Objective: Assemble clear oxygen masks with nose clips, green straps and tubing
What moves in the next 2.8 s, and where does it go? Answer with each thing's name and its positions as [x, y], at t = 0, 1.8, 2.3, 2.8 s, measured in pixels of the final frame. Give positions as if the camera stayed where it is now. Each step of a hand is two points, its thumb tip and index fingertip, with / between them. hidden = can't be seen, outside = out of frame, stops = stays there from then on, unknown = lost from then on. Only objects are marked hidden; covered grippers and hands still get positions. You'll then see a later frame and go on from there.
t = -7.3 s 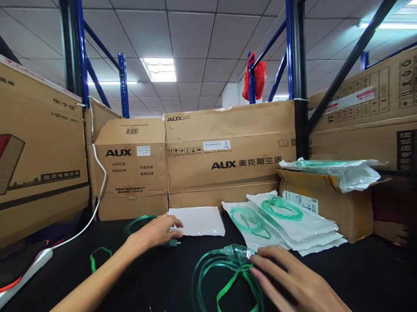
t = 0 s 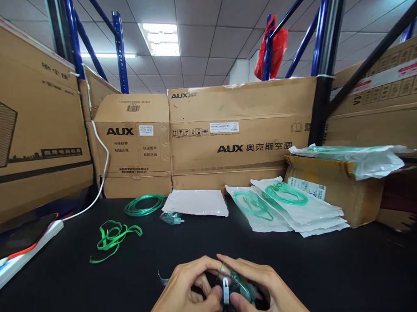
clear green oxygen mask: [238, 286] [191, 231] [176, 215] [179, 217]
metal nose clip: [225, 290] hidden hidden [163, 278]
right hand: [228, 292]/[216, 258] [196, 236]/[189, 226] [179, 222]/[178, 213] [207, 254]/[208, 253]

